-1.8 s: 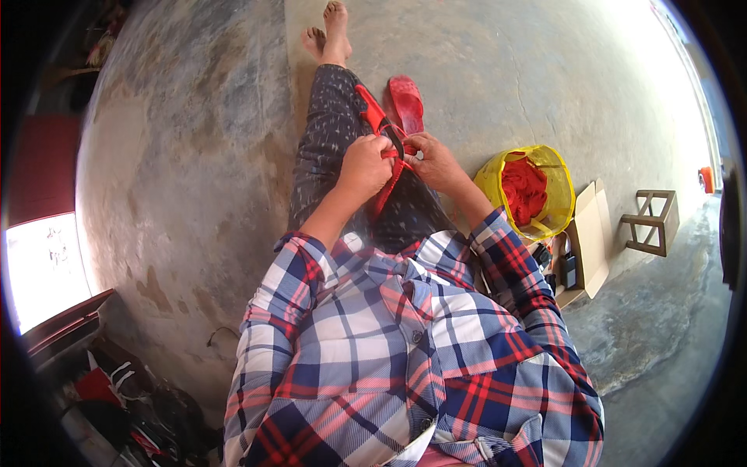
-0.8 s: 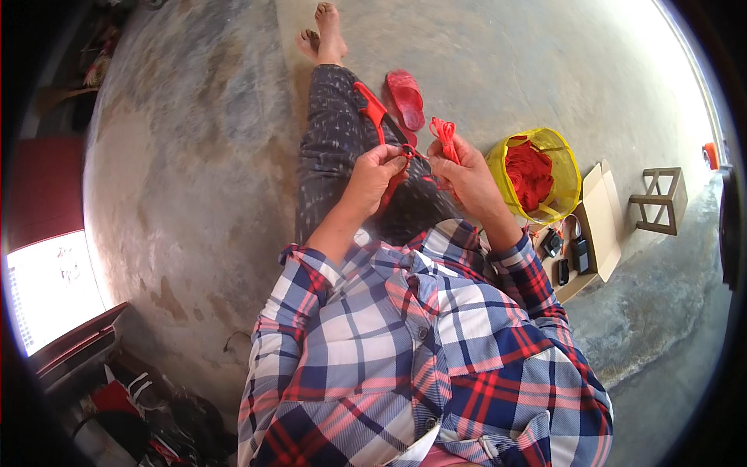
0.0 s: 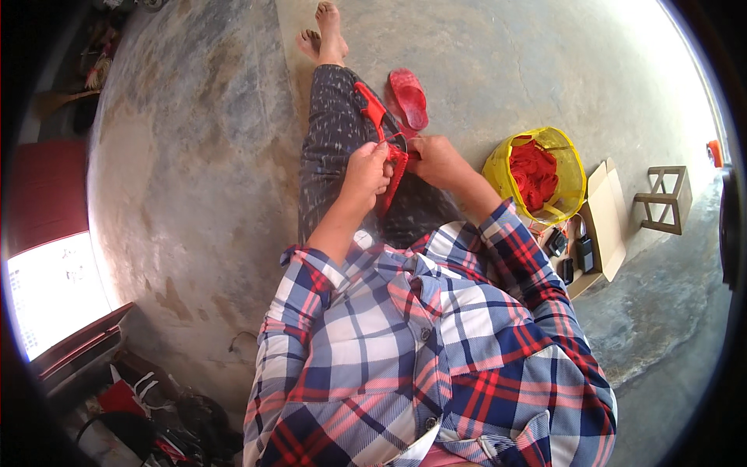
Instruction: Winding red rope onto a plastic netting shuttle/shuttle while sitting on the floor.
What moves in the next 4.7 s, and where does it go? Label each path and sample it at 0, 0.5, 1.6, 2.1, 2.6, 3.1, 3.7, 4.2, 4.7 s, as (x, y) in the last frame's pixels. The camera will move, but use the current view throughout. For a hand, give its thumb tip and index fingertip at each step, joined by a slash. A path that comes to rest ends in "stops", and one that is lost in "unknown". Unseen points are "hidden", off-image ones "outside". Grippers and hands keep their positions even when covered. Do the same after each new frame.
red plastic frame with black bar: (388, 138) (388, 140) (391, 134) (400, 128) (401, 121) (402, 117) (403, 120) (396, 121) (390, 126)
bundle of red rope: (409, 153) (459, 108) (389, 158) (425, 152) (481, 126) (477, 213) (432, 149) (416, 130) (513, 109)
left hand: (386, 144)/(390, 149) (388, 128)/(392, 138) (389, 148)/(395, 135) (407, 152)/(403, 149) (430, 155)/(416, 150) (433, 147)/(418, 146) (411, 124)/(416, 143) (404, 114)/(406, 127) (389, 119)/(402, 129)
right hand: (411, 163)/(405, 149) (478, 95)/(465, 96) (435, 151)/(421, 168) (422, 151)/(416, 137) (493, 101)/(489, 108) (481, 158)/(477, 178) (431, 150)/(426, 134) (413, 141)/(415, 127) (517, 82)/(512, 94)

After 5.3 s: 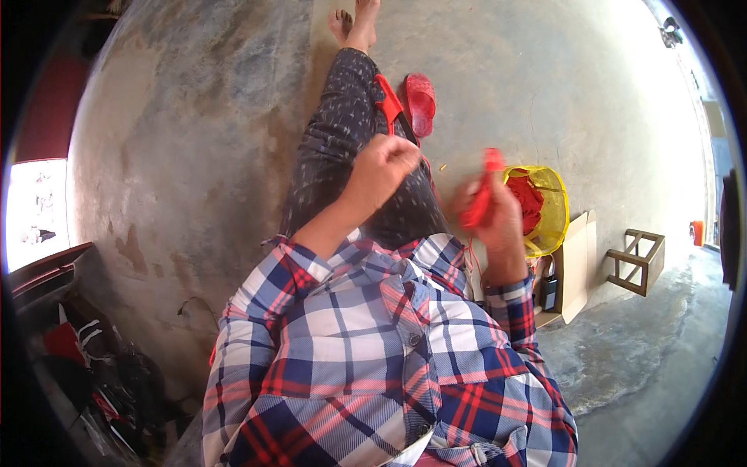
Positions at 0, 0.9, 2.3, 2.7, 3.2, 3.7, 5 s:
red plastic frame with black bar: (397, 126) (403, 137) (396, 113) (402, 103) (405, 109) (396, 109) (403, 121)
bundle of red rope: (483, 193) (418, 147) (438, 205) (442, 162) (423, 145) (455, 130) (388, 140)
left hand: (417, 155)/(413, 151) (395, 149)/(397, 138) (415, 148)/(409, 131) (408, 127)/(404, 136) (408, 133)/(404, 150) (409, 129)/(405, 137) (381, 128)/(391, 129)
right hand: (498, 175)/(474, 189) (413, 153)/(411, 137) (441, 175)/(437, 155) (443, 162)/(436, 153) (424, 149)/(429, 136) (472, 120)/(464, 117) (436, 129)/(427, 129)

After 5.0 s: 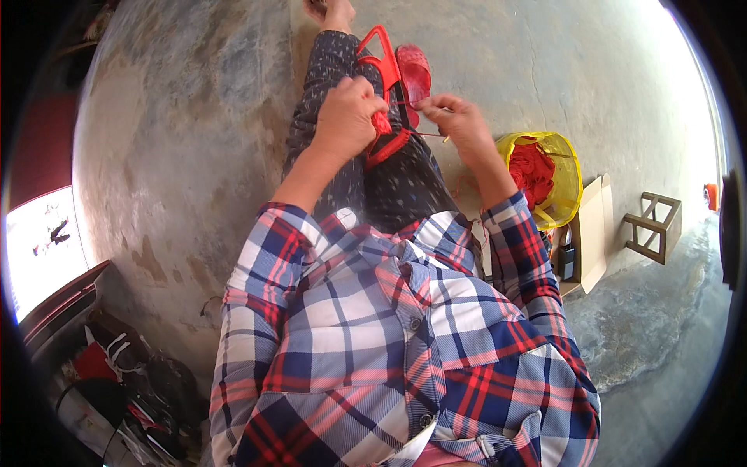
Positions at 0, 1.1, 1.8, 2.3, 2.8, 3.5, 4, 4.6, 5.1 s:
red plastic frame with black bar: (393, 99) (395, 96) (390, 91) (392, 93) (390, 95) (387, 78) (393, 97) stops
bundle of red rope: (379, 121) (488, 165) (462, 137) (393, 121) (539, 145) (388, 108) (428, 113) (504, 218) (418, 130)
left hand: (370, 110)/(381, 109) (414, 140)/(405, 133) (391, 101)/(394, 100) (386, 99)/(390, 110) (387, 99)/(392, 120) (384, 92)/(390, 83) (396, 122)/(391, 116) (413, 140)/(400, 129) (392, 124)/(396, 129)
right hand: (430, 103)/(421, 104) (506, 117)/(496, 119) (456, 137)/(453, 119) (411, 121)/(413, 104) (548, 132)/(536, 140) (449, 110)/(427, 118) (421, 117)/(422, 106) (514, 198)/(517, 188) (411, 137)/(410, 126)

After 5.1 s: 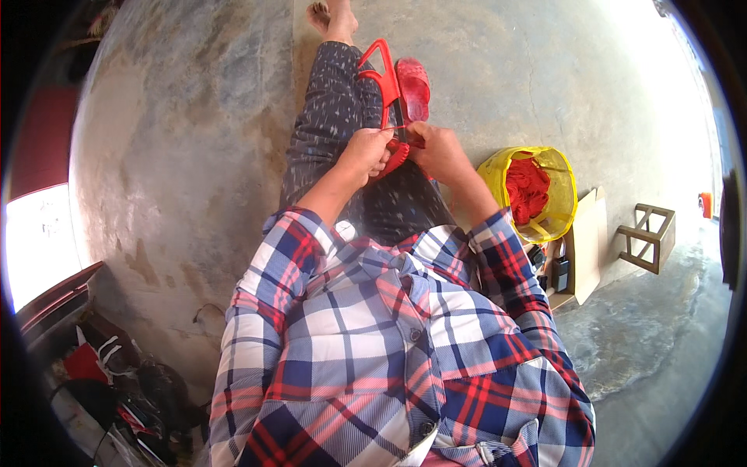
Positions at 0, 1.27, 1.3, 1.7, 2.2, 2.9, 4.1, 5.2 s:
bundle of red rope: (417, 142) (469, 186) (453, 190) (384, 124) (442, 123) (522, 217) (573, 181) (407, 136)
left hand: (391, 136)/(395, 141) (424, 169)/(419, 160) (435, 180)/(433, 165) (368, 117)/(378, 109) (398, 147)/(392, 148) (415, 130)/(403, 115) (378, 114)/(386, 137) (388, 139)/(386, 123)
right hand: (410, 150)/(409, 139) (488, 168)/(475, 170) (465, 171)/(449, 172) (448, 121)/(429, 122) (436, 124)/(436, 116) (494, 227)/(516, 196) (584, 182)/(567, 183) (404, 147)/(404, 133)

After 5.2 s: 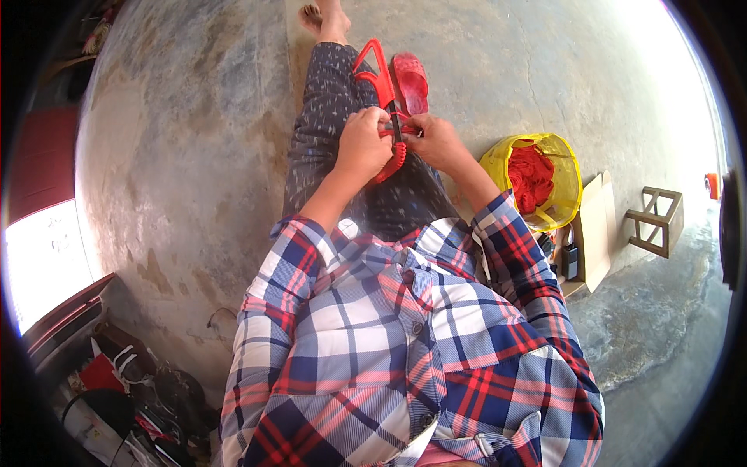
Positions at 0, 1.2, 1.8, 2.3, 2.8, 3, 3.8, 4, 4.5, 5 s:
bundle of red rope: (406, 131) (422, 151) (486, 92) (603, 165) (402, 147) (381, 133) (499, 173) (579, 239) (412, 152) (398, 125)
left hand: (387, 135)/(384, 120) (381, 138)/(382, 144) (384, 123)/(387, 133) (396, 138)/(397, 148) (397, 136)/(403, 124) (367, 127)/(369, 119) (389, 142)/(392, 123) (400, 143)/(397, 123) (384, 140)/(388, 141) (383, 114)/(387, 125)
right hand: (404, 142)/(403, 129) (429, 149)/(421, 139) (509, 78)/(493, 71) (616, 156)/(606, 149) (434, 145)/(410, 171) (445, 121)/(436, 121) (541, 113)/(520, 124) (642, 169)/(608, 178) (419, 157)/(422, 156) (404, 129)/(405, 113)

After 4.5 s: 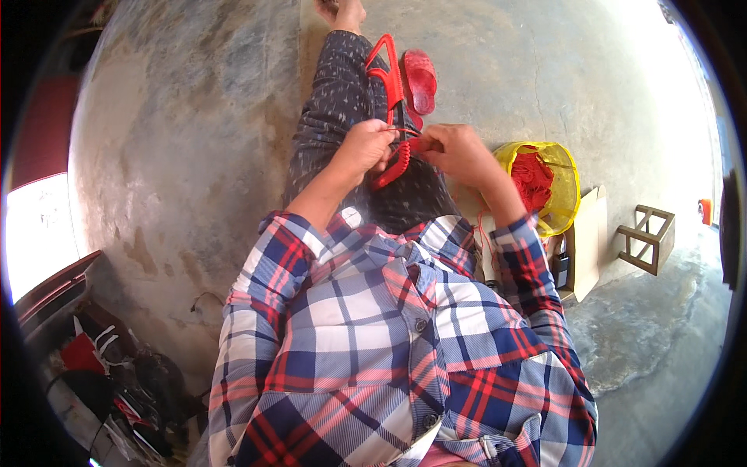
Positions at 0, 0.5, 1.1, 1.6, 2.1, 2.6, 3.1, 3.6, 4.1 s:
red plastic frame with black bar: (396, 113) (399, 104) (402, 113) (399, 86) (399, 112) stops
bundle of red rope: (420, 146) (411, 117) (626, 176) (413, 139) (418, 127) (519, 115) (519, 113) (389, 133) (519, 124)
left hand: (392, 132)/(395, 133) (397, 105)/(400, 116) (401, 130)/(405, 143) (411, 120)/(423, 112) (393, 136)/(393, 122) (398, 130)/(399, 117) (398, 109)/(394, 108) (376, 110)/(380, 120) (396, 115)/(399, 131)
right hand: (426, 152)/(430, 152) (417, 122)/(419, 106) (640, 170)/(628, 166) (440, 144)/(415, 162) (407, 144)/(405, 137) (534, 90)/(522, 107) (516, 135)/(512, 81) (415, 133)/(415, 121) (540, 95)/(525, 95)

